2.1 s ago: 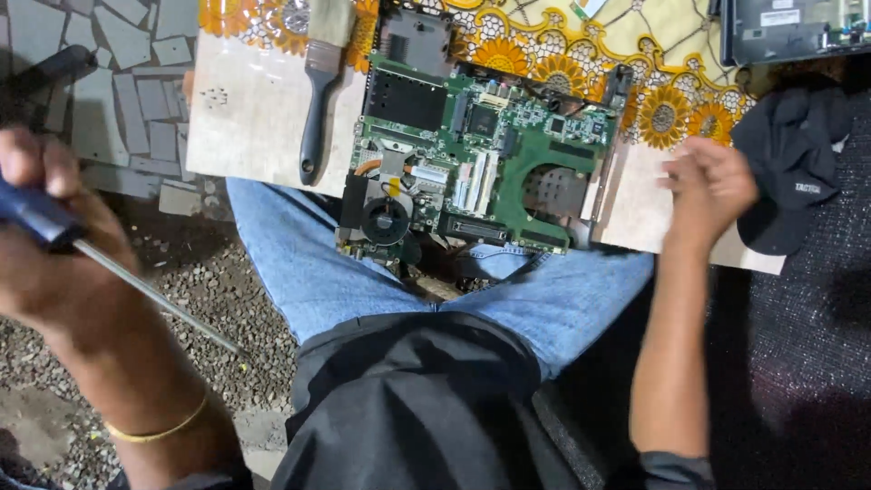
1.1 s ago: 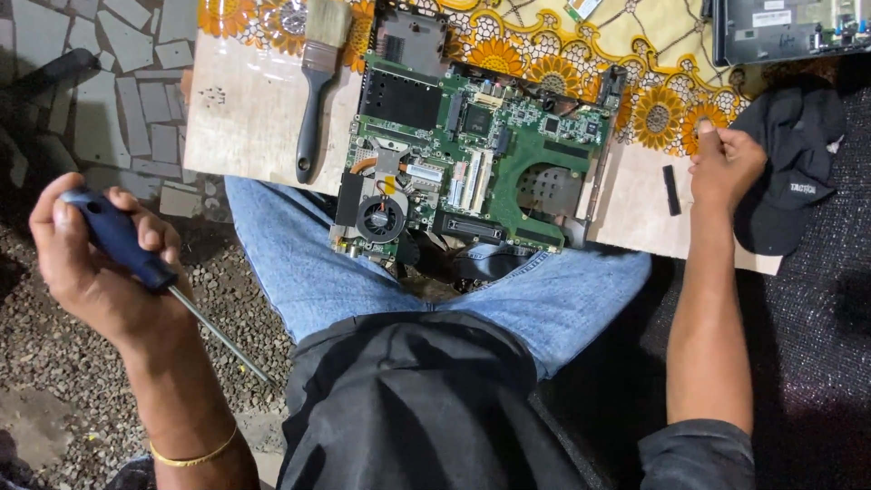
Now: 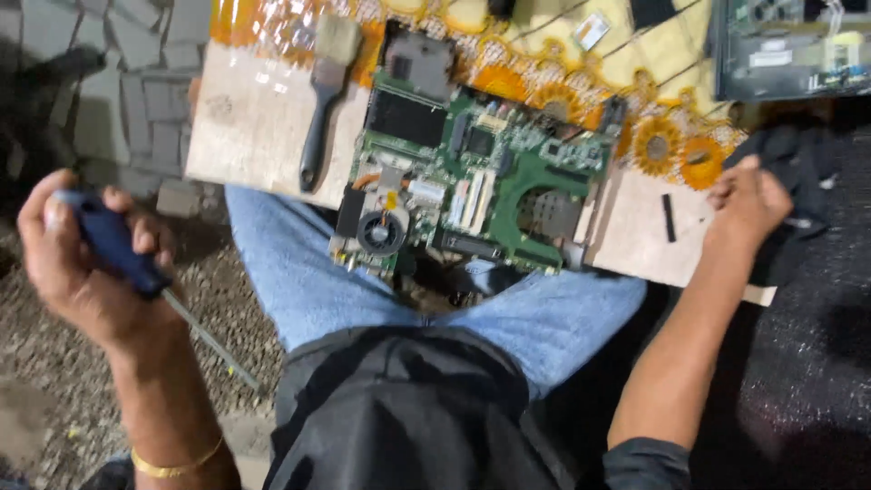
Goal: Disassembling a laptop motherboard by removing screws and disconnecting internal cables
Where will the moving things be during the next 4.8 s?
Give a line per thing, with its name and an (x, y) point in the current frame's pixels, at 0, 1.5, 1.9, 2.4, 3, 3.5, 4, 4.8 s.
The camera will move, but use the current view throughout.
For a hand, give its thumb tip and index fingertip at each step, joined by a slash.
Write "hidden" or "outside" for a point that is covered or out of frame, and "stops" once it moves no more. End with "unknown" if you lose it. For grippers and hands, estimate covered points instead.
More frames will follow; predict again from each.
blue-handled screwdriver: (157, 286) (433, 268) (447, 268) (455, 270) (445, 259) (405, 241) (347, 166) (353, 155)
left hand: (54, 208)/(59, 182) (375, 328)/(343, 294) (396, 328)/(363, 297) (408, 333)/(377, 309) (398, 318)/(363, 297) (362, 288)/(327, 266) (316, 145)/(273, 121) (324, 129)/(285, 101)
right hand: (754, 155)/(739, 175) (591, 186)/(570, 192) (591, 186)/(570, 194) (591, 184)/(572, 190) (584, 181)/(559, 188) (567, 180)/(532, 175) (564, 187)/(544, 189) (567, 188)/(549, 193)

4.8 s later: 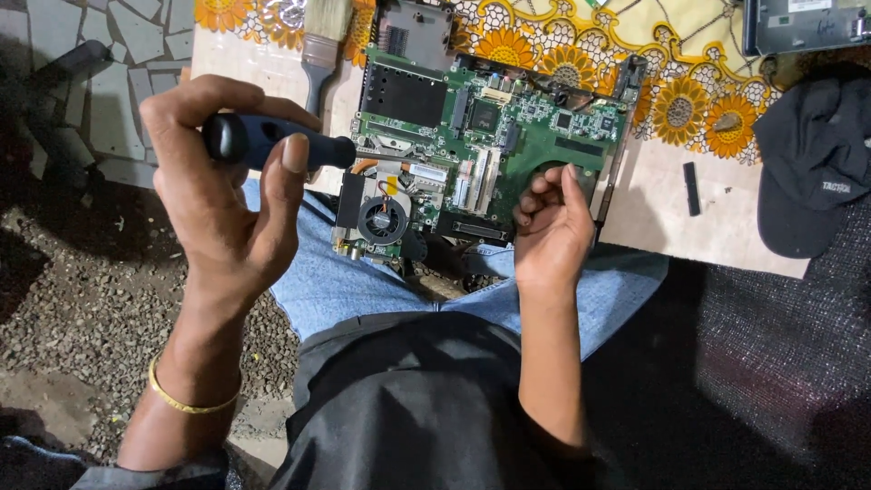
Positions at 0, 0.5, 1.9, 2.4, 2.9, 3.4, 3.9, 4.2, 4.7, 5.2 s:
blue-handled screwdriver: (324, 150) (336, 141) hidden (445, 113) (464, 77) (461, 96) (458, 114) (460, 135) (460, 107) (460, 78)
left hand: (291, 124)/(243, 96) (332, 116)/(287, 77) (497, 122)/(514, 67) (504, 126)/(490, 54) (489, 97)/(488, 17) (492, 118)/(523, 91) (506, 131)/(514, 78) (520, 161)/(516, 89) (464, 161)/(514, 99) (488, 142)/(489, 95)
right hand: (572, 174)/(553, 179) (572, 170)/(552, 173) (418, 162)/(425, 80) (411, 142)/(441, 78) (444, 176)/(444, 75) (439, 153)/(516, 53) (430, 142)/(448, 81) (435, 162)/(456, 96) (461, 169)/(469, 129) (434, 155)/(457, 80)

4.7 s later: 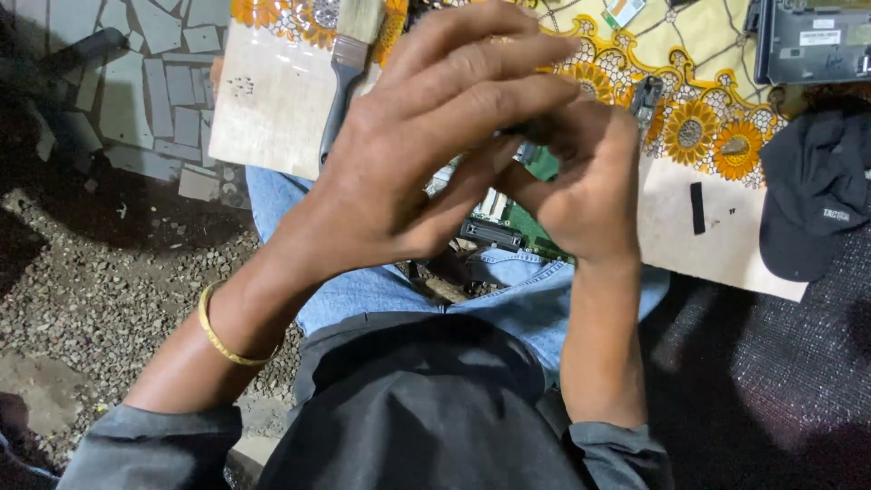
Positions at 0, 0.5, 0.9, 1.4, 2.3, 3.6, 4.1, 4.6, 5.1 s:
blue-handled screwdriver: (498, 106) (501, 78) (515, 85) (537, 113) (275, 69) (302, 74) stops
green laptop motherboard: (497, 191) (497, 191) (497, 191) (497, 191) (497, 191) (497, 171) (495, 172) (495, 176) (489, 178)
left hand: (509, 153)/(567, 95) (530, 138)/(542, 91) (528, 129)/(555, 108) (474, 147)/(547, 157) (255, 103)/(223, 126) (372, 223)/(368, 217) (371, 226)/(347, 185) (379, 246)/(368, 197) (361, 254)/(349, 200)
right hand: (491, 167)/(503, 128) (466, 151)/(499, 80) (460, 147)/(509, 83) (465, 142)/(526, 116) (562, 431)/(553, 442) (522, 263)/(547, 214) (536, 258)/(555, 210) (531, 257)/(545, 216) (525, 262)/(539, 230)

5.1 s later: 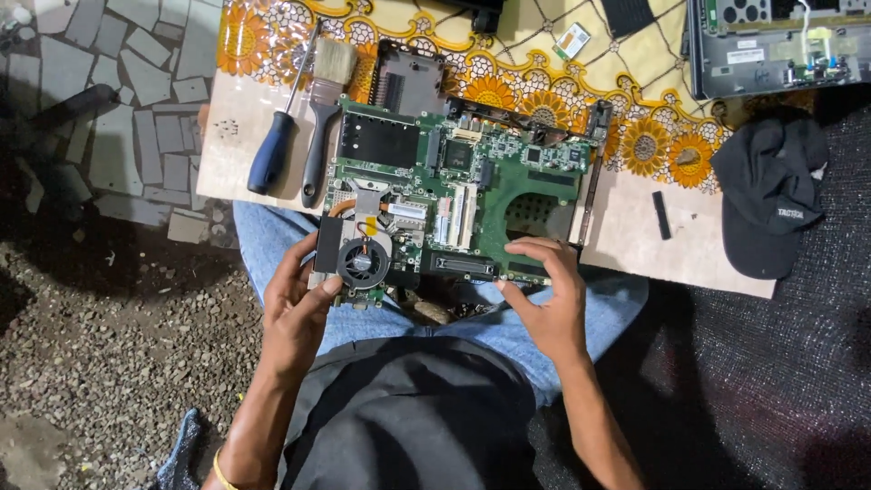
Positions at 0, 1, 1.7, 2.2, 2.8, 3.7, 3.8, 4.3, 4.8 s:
green laptop motherboard: (452, 201) (464, 216) (472, 204) (486, 207) (480, 203) (491, 225) (491, 231) (479, 262) (468, 205)
left hand: (339, 280)/(326, 228) (345, 291)/(341, 228) (341, 274)/(337, 217) (349, 281)/(343, 216) (377, 315)/(372, 246) (351, 286)/(371, 256) (374, 277)/(370, 236) (407, 279)/(423, 266) (343, 151)/(339, 173)
right hand: (500, 278)/(510, 246) (540, 294)/(560, 279) (574, 303)/(586, 249) (566, 270)/(562, 239) (550, 232)/(550, 236) (551, 247)/(559, 245) (551, 249)/(559, 247) (593, 264)/(574, 252) outside/(832, 121)

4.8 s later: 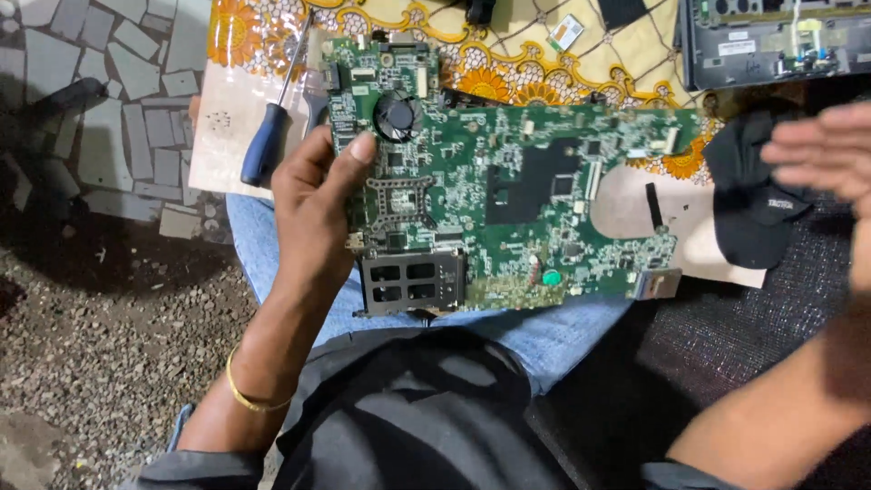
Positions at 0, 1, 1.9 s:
green laptop motherboard: (504, 191) (468, 197) (460, 201)
left hand: (366, 146)/(361, 168) (339, 153)/(340, 170) (332, 151)/(335, 157)
right hand: (857, 167)/(814, 117) (544, 283)/(548, 256) (510, 298)/(532, 247)

